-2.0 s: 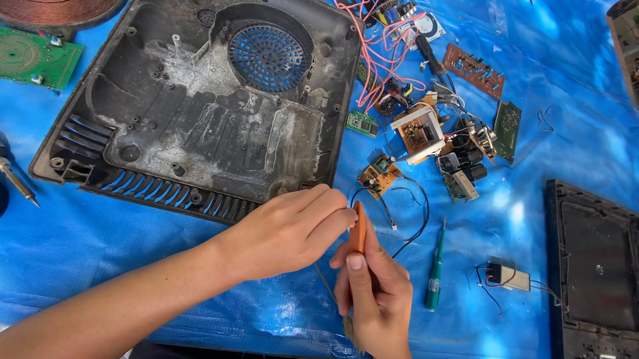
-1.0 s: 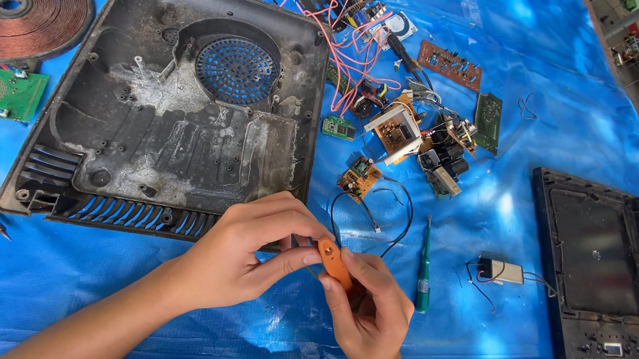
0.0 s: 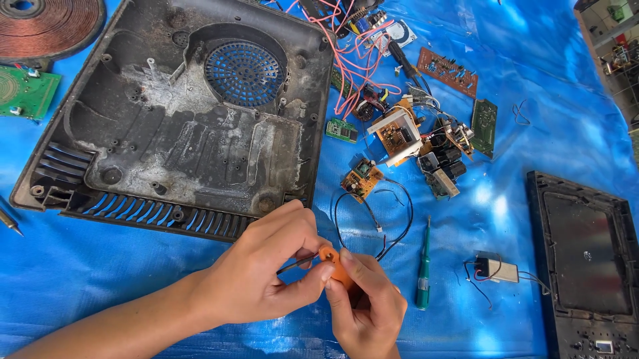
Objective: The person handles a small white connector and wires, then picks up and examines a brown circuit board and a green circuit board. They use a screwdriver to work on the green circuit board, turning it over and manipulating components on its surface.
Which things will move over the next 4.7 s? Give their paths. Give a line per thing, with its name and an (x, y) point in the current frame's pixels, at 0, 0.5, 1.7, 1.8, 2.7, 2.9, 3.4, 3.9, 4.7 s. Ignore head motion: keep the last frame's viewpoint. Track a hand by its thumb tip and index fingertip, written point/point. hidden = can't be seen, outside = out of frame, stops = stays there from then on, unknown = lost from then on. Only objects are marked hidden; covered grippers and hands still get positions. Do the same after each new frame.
orange-handled paintbrush: (339, 273) (341, 270) (321, 316) (313, 325) (295, 328) (304, 320) (310, 319) (363, 328) (461, 273)
grey cable with white connector: (292, 265) (291, 262) (325, 250) (330, 255) (289, 264) (302, 262) (288, 275) (298, 249) (315, 271)
left hand: (332, 266)/(315, 263) (334, 262)/(330, 253) (320, 247)/(325, 243) (325, 255)/(333, 248) (312, 262)/(307, 274) (336, 290)/(321, 269) (341, 292)/(322, 286) (334, 253)/(346, 246) (324, 244)/(328, 230)
right hand: (327, 283)/(344, 257) (338, 278)/(351, 245) (365, 272)/(345, 250) (360, 275)/(336, 254) (340, 281)/(325, 275) (342, 278)/(330, 274) (341, 288)/(329, 284) (350, 272)/(355, 280) (522, 268)/(512, 254)

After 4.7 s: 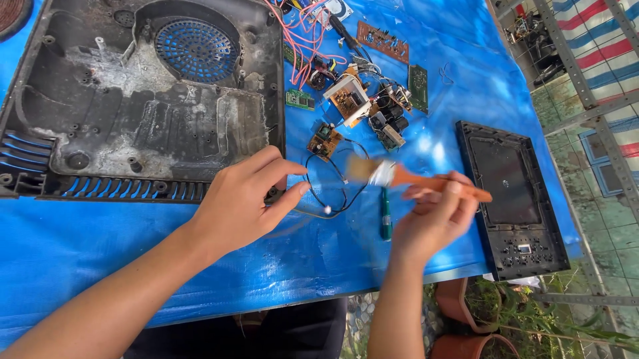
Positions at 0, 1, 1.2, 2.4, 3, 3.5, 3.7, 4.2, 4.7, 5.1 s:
orange-handled paintbrush: (411, 179) (370, 156) (397, 152) (356, 170) stops
grey cable with white connector: (300, 210) (326, 239) (309, 252) (238, 234) (185, 260) (180, 252) (173, 262) (169, 258) (164, 254) (148, 258)
black cable with white connector: (344, 207) (344, 207) (344, 207) (347, 176) (359, 138) (291, 109) (292, 112) (314, 124) (283, 106) (292, 141)
left hand: (304, 186)/(305, 175) (335, 281)/(311, 244) (309, 225)/(319, 213) (262, 140)/(272, 162) (235, 117)/(250, 148) (267, 130)/(257, 105) (282, 157)/(274, 130) (275, 149)/(265, 167) (267, 141)/(265, 130) (267, 149)/(240, 97)
right hand: (455, 183)/(448, 176) (381, 174)/(383, 161) (406, 172)/(409, 163) (358, 177)/(346, 167) (399, 94)/(389, 70) (354, 122)/(336, 109) (345, 122)/(333, 115) (399, 105)/(396, 102) (325, 129)/(327, 92) (285, 146)/(287, 143)

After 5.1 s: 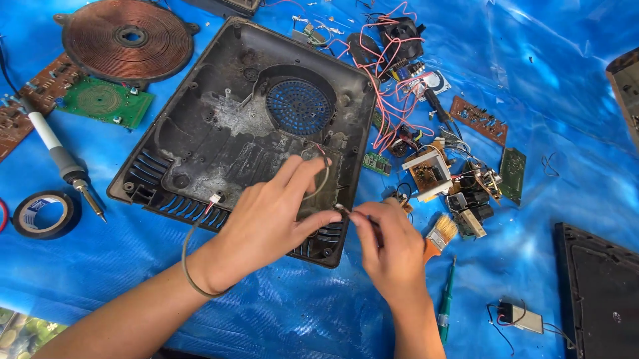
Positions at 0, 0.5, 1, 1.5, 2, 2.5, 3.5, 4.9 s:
grey cable with white connector: (208, 294) (279, 288) (258, 229) (310, 256) (368, 201) (320, 187) (316, 231) (312, 173)
black cable with white connector: (364, 217) (347, 194) (323, 248) (320, 251) (337, 223) (337, 203) (342, 223) (363, 223)
left hand: (338, 218)/(327, 165) (307, 167)/(302, 194) (230, 131)/(263, 127) (282, 157)/(296, 129) (342, 249)/(327, 209) (307, 193)/(314, 186) (348, 237)/(355, 203) (342, 218)/(333, 214)
right hand: (356, 218)/(359, 214) (362, 210)/(351, 190) (316, 316)/(305, 232) (328, 230)/(322, 235) (363, 216)/(349, 220) (347, 212)/(339, 205) (359, 223)/(354, 221) (369, 230)/(360, 219)

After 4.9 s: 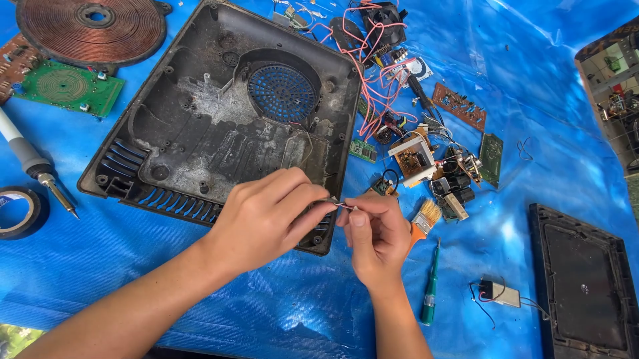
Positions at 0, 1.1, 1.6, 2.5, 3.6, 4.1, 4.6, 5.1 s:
grey cable with white connector: (300, 160) (295, 166) (308, 163) (306, 159) (323, 184) (316, 182) (316, 180) (327, 193)
black cable with white connector: (351, 208) (353, 213) (349, 218) (352, 214) (373, 207) (375, 200) (445, 187) (388, 210)
left hand: (331, 204)/(322, 200) (328, 220)/(337, 211) (327, 215)/(338, 202) (332, 216)/(334, 208) (317, 188)/(294, 195) (323, 198)/(298, 225) (299, 181)/(277, 216) (312, 187)/(319, 199)
right hand: (358, 215)/(349, 205) (353, 210)/(348, 209) (343, 223)/(341, 203) (350, 213)/(346, 206) (358, 197)/(354, 201) (392, 187)/(377, 219) (456, 182)/(438, 225) (383, 194)/(365, 193)

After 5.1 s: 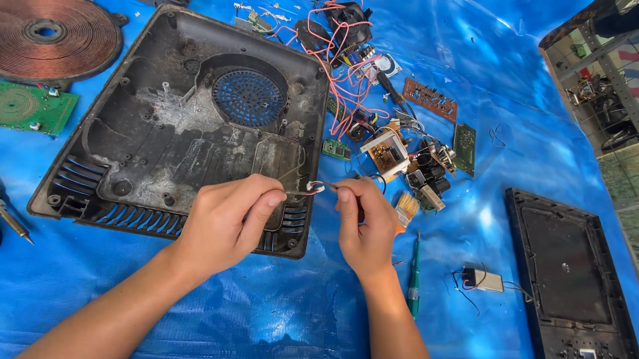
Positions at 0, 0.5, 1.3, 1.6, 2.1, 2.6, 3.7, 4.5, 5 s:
grey cable with white connector: (292, 191) (288, 206) (258, 186) (267, 186) (270, 189) (272, 195) (270, 196) (262, 201) (249, 218)
black cable with white connector: (357, 204) (370, 178) (368, 179) (368, 179) (319, 178) (313, 249) (311, 250) stops
left hand: (275, 186)/(285, 198) (290, 195)/(298, 201) (291, 193)/(289, 192) (293, 194)/(303, 191) (295, 197)/(306, 196) (291, 198)/(309, 193) (289, 198)/(304, 193) (290, 197)/(305, 197) (299, 218)/(309, 215)
right hand: (351, 188)/(334, 189) (354, 192)/(332, 184) (325, 201)/(311, 192) (317, 208)/(312, 192) (316, 213)/(310, 201) (319, 209)/(313, 199) (314, 207)/(312, 199) (313, 209)/(308, 202) (317, 223)/(316, 214)

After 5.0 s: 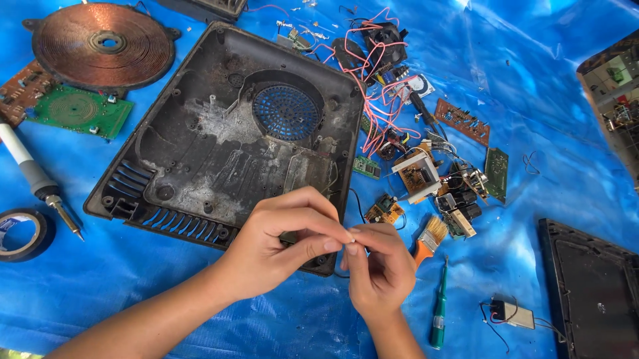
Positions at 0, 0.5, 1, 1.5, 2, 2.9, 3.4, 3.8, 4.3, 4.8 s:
grey cable with white connector: (292, 237) (290, 239) (290, 238) (291, 238) (291, 238) (300, 230) (301, 233) (301, 227) (322, 234) (323, 235)
black cable with white connector: (341, 274) (341, 277) (372, 260) (307, 299) (306, 298) (304, 300) (302, 303) (299, 300) (292, 308) (291, 310)
left hand: (340, 241)/(350, 239) (337, 243)/(346, 240) (335, 239)/(346, 238) (337, 238)/(344, 239) (340, 239)/(344, 239) (341, 243)/(342, 239) (339, 244)/(343, 240) (336, 237)/(347, 221) (330, 232)/(347, 216) (328, 230)/(346, 221)

